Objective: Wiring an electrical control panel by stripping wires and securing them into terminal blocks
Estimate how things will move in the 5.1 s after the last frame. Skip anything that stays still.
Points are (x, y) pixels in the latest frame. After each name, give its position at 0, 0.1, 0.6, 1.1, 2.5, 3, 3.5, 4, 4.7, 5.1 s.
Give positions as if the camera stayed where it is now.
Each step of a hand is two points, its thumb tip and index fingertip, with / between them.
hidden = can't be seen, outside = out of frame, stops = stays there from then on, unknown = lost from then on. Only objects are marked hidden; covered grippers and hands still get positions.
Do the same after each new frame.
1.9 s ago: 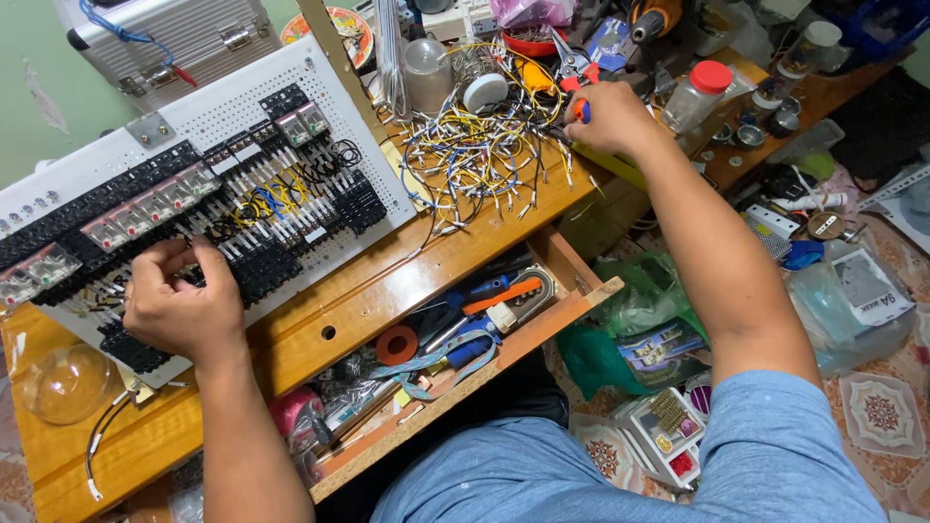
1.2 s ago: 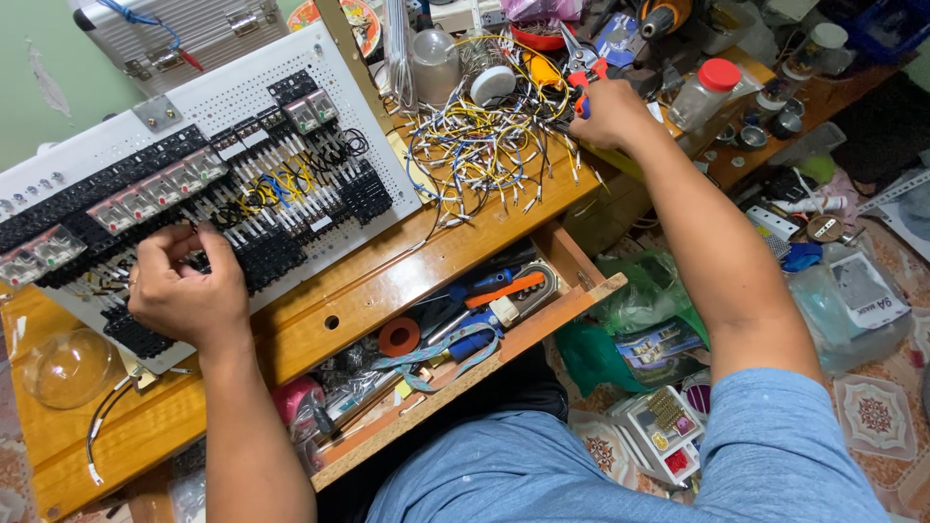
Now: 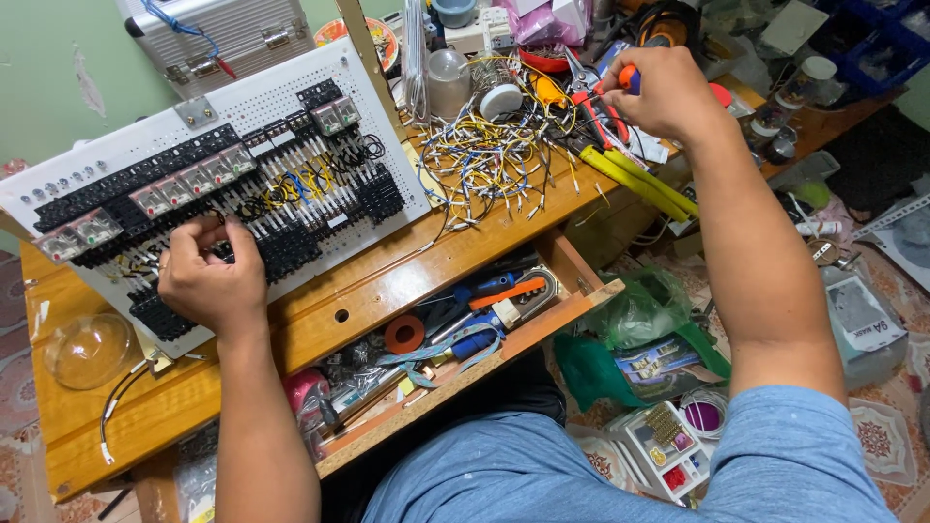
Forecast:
orange and blue screwdriver: (629, 81) (624, 79) (585, 90) (614, 104) (406, 204) (350, 233) (367, 237) (367, 231) (371, 224) (371, 223)
short yellow wire with white ends: hidden hidden hidden hidden (365, 227) (290, 238) (330, 265) (332, 256) stops
left hand: (223, 222)/(214, 224) (223, 222)/(215, 223) (223, 222)/(216, 224) (222, 222)/(214, 225) (337, 226)/(335, 211) (266, 249)/(288, 260) (337, 271)/(342, 266) (330, 258)/(340, 268) (329, 261)/(333, 254) (324, 262)/(331, 255)
right hand: (610, 97)/(609, 96) (603, 97)/(606, 92) (564, 108)/(568, 106) (611, 121)/(607, 111) (379, 213)/(366, 208) (329, 247)/(322, 239) (330, 260)/(331, 251) (324, 249)/(329, 245) (337, 241)/(333, 230) (335, 243)/(329, 224)

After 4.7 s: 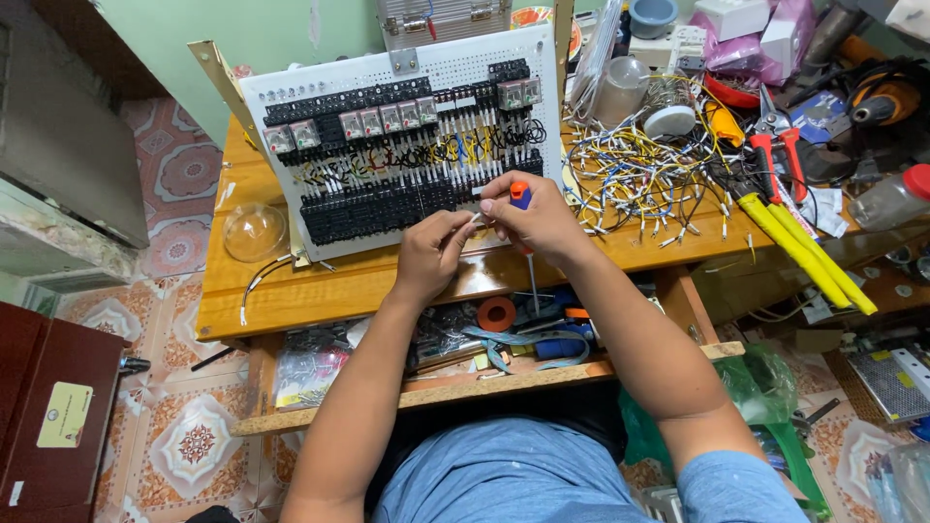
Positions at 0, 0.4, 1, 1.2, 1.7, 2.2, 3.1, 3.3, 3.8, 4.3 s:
orange and blue screwdriver: (522, 203) (523, 202) (525, 204) (521, 213) (520, 217) (510, 223) (492, 245) (490, 233) (483, 243) (490, 234)
short yellow wire with white ends: (477, 218) (477, 219) (478, 217) (476, 235) (478, 234) (472, 225) (455, 222) (462, 216) stops
left hand: (473, 224)/(478, 219) (471, 223)/(478, 220) (470, 218)/(473, 215) (469, 233)/(472, 244) (476, 236)/(481, 241) (462, 215)/(470, 213) (451, 213)/(453, 207) (452, 213)/(450, 208) (453, 210)/(449, 206) (447, 206)/(447, 201)
right hand: (487, 209)/(486, 198) (485, 210)/(485, 192) (486, 210)/(486, 184) (485, 221)/(478, 201) (487, 222)/(476, 208) (475, 234)/(479, 227) (452, 236)/(459, 245) (451, 240)/(461, 242) stops

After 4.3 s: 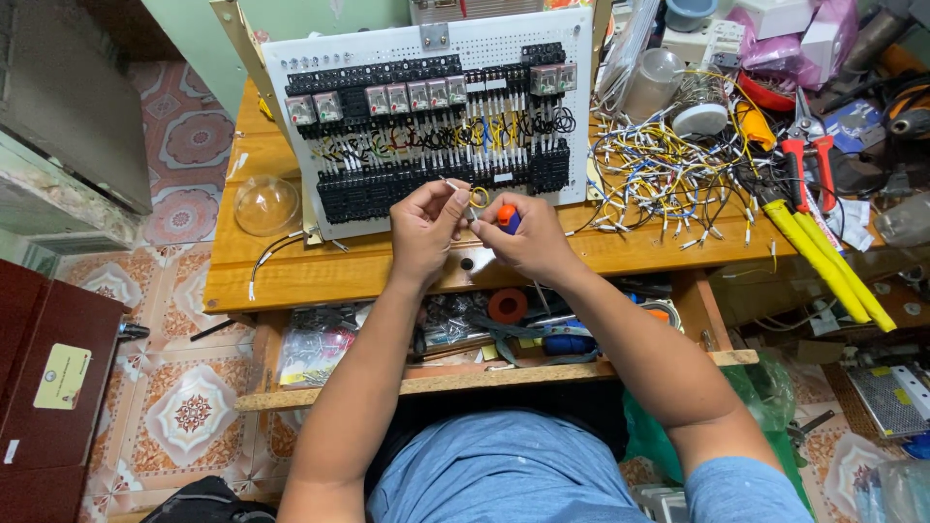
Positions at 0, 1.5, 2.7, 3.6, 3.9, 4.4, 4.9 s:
orange and blue screwdriver: (510, 224) (525, 209) (513, 218) (507, 224) (506, 224) (499, 230) (487, 231)
short yellow wire with white ends: (478, 198) (476, 197) (403, 145) (395, 136) stops
left hand: (468, 192)/(468, 186) (475, 205)/(474, 192) (405, 160)/(394, 144) (407, 148)/(393, 131) (413, 149)/(395, 131) (419, 156)/(397, 131) (417, 158)/(396, 132)
right hand: (475, 225)/(481, 226) (485, 207)/(489, 198) (475, 216)/(473, 209) (472, 224)/(471, 218) (471, 222)/(471, 217) (479, 240)/(463, 223) (467, 242)/(466, 219)

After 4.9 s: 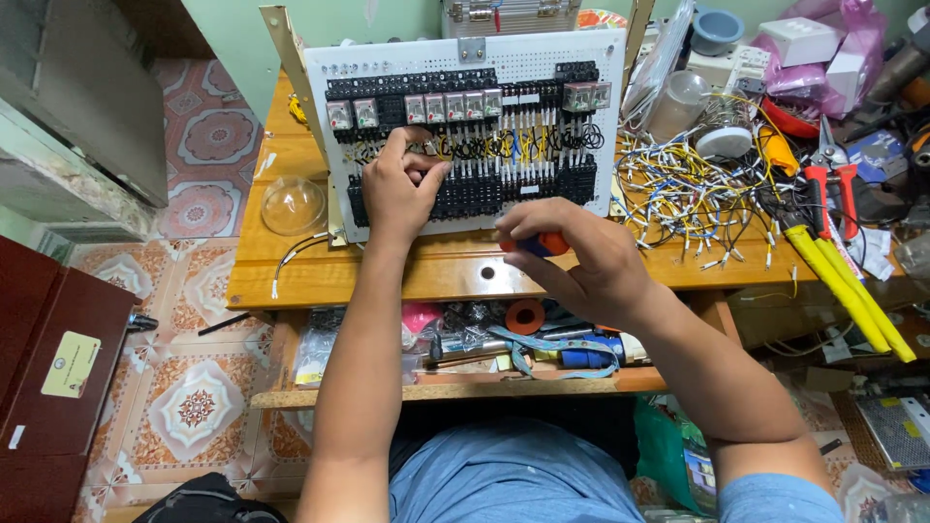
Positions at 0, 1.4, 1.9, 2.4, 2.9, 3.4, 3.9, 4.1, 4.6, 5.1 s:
orange and blue screwdriver: (529, 244) (458, 252) (466, 244) (475, 235) (561, 187) (573, 194) (572, 198) (568, 201) stops
left hand: (449, 168)/(430, 142) (449, 169)/(427, 145) (447, 167)/(426, 145) (437, 154)/(431, 152) (437, 163)/(433, 162) (444, 155)/(431, 145) (443, 146)/(437, 147) (445, 149)/(441, 149) (440, 152)/(438, 160) (439, 152)/(436, 160)
right hand: (508, 254)/(510, 232) (454, 249)/(451, 254) (446, 244)/(450, 241) (473, 249)/(479, 237) (576, 173)/(586, 167) (588, 174)/(595, 174) (585, 178)/(593, 176) stops

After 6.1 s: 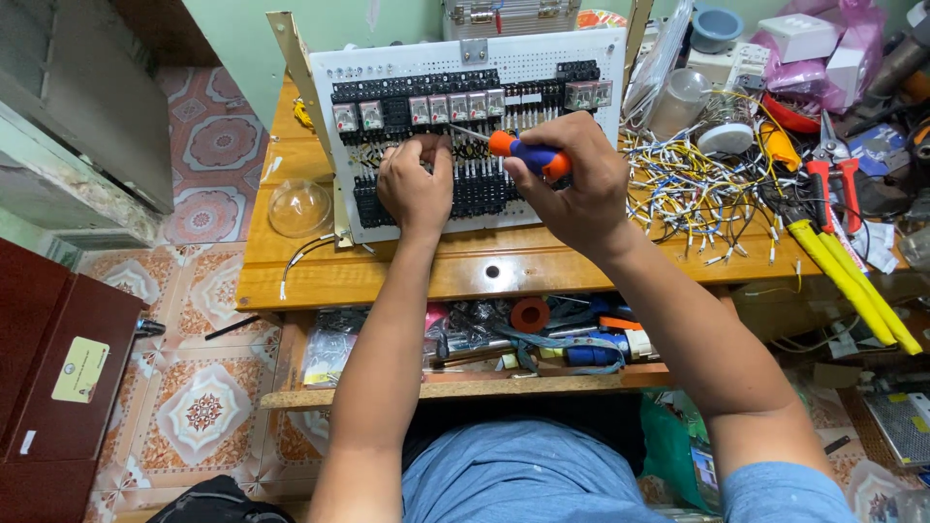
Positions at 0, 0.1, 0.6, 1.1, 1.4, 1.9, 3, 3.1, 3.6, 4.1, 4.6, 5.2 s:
orange and blue screwdriver: (510, 147) (505, 146) (467, 142) (444, 127) (452, 125) (453, 130) (462, 124) (463, 128) (465, 146) (468, 167) (828, 155) (773, 175)
left hand: (444, 143)/(438, 151) (444, 143)/(438, 152) (434, 160)/(432, 159) (434, 152)/(428, 164) (434, 146)/(428, 167) (431, 152)/(435, 157) (443, 144)/(437, 162) (439, 150)/(436, 164) (433, 154)/(428, 171) (436, 155)/(431, 159) (440, 151)/(442, 156) (442, 151)/(442, 162)
right hand: (510, 158)/(522, 138) (505, 159)/(516, 138) (455, 153)/(442, 152) (428, 155)/(432, 130) (440, 139)/(433, 116) (430, 143)/(444, 127) (464, 148)/(455, 135) (466, 140)/(457, 138) (459, 146)/(460, 148) (469, 185)/(456, 180) (840, 148)/(859, 135) (754, 183)/(756, 179)

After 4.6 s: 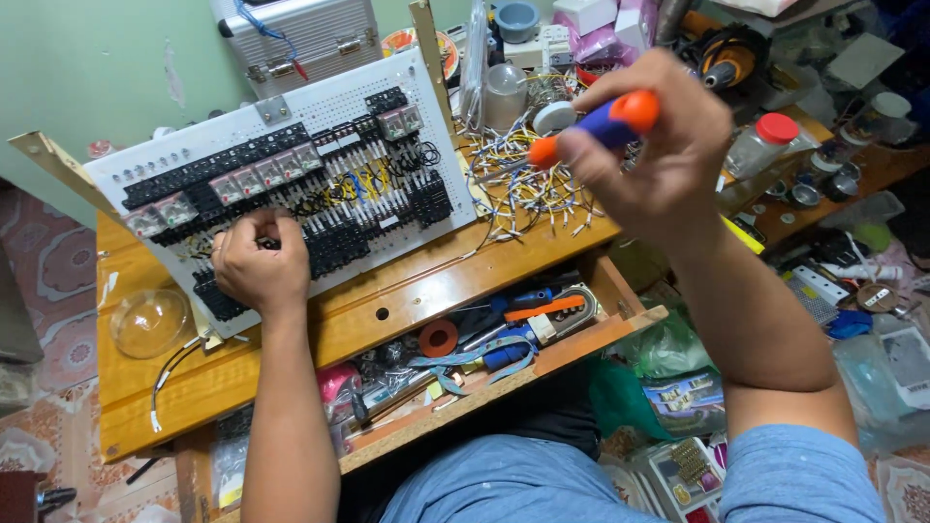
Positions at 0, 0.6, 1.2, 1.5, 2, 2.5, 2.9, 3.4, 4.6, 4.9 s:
orange and blue screwdriver: (570, 142) (599, 138) (598, 115) (577, 140) (598, 117) (602, 96) (481, 209) (397, 298) (395, 316) (397, 315)
short black wire with white ends: hidden hidden hidden hidden hidden hidden (420, 236) (346, 322) (354, 338) (359, 340)
left hand: (275, 218)/(280, 222) (277, 216)/(282, 227) (279, 216)/(283, 223) (279, 215)/(282, 221) (276, 216)/(282, 224) (277, 215)/(281, 223) (357, 233)/(366, 223) (355, 350)/(358, 325) (347, 343)/(353, 345) (357, 346)/(361, 352)
right hand: (572, 136)/(588, 117) (587, 150)/(588, 145) (582, 127)/(581, 124) (569, 159)/(567, 160) (592, 135)/(602, 132) (589, 112)/(598, 106) (459, 222)/(446, 214) (364, 306)/(368, 304) (356, 328)/(365, 335) (359, 332)/(360, 332)

